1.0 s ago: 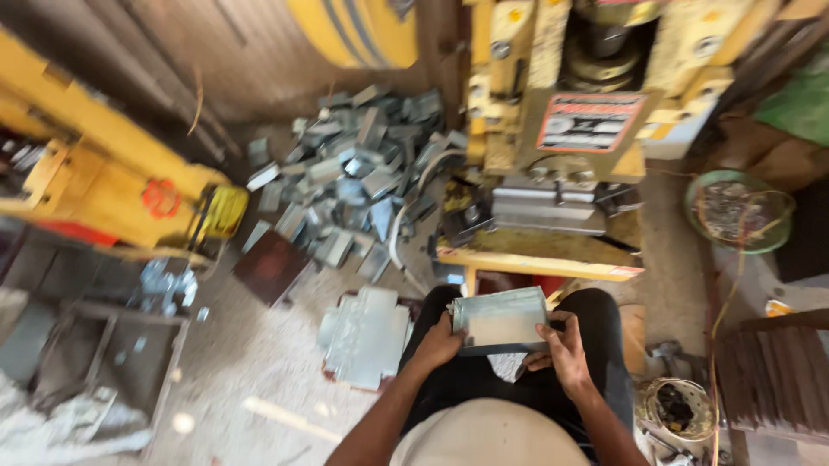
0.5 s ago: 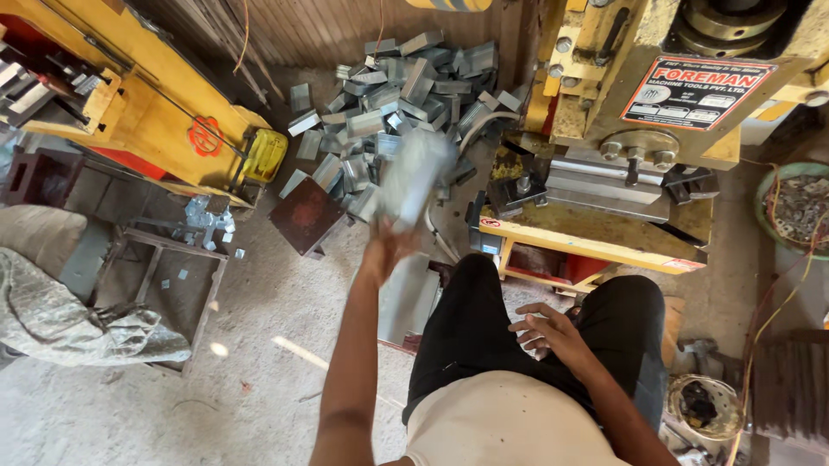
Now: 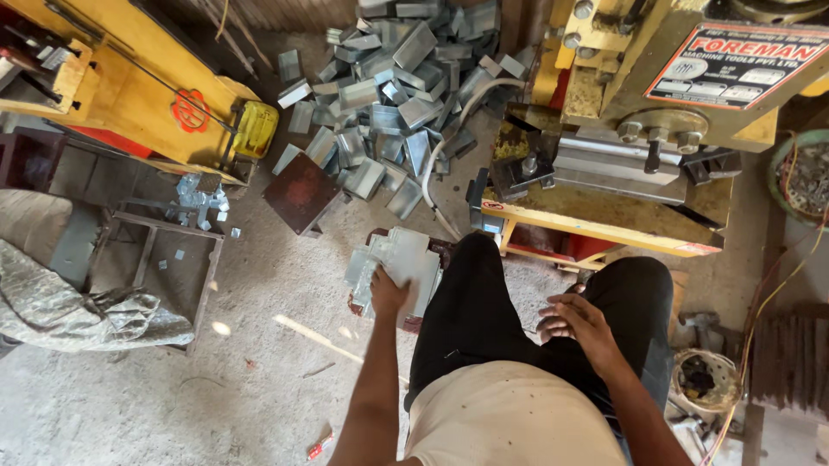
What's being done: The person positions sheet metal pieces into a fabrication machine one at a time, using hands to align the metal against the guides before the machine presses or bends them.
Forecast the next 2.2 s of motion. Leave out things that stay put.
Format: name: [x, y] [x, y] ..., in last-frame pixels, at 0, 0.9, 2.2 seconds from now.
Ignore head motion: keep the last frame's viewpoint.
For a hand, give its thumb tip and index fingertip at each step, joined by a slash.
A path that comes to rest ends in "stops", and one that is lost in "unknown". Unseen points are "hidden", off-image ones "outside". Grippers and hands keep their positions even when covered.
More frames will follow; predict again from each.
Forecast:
flat notched metal sheet: [399, 271] [390, 267] [365, 280]
left hand: [415, 277]/[377, 256] [396, 305]/[392, 276] [325, 296]/[307, 286]
right hand: [560, 305]/[548, 301] [543, 301]/[533, 300] [544, 306]/[534, 306]

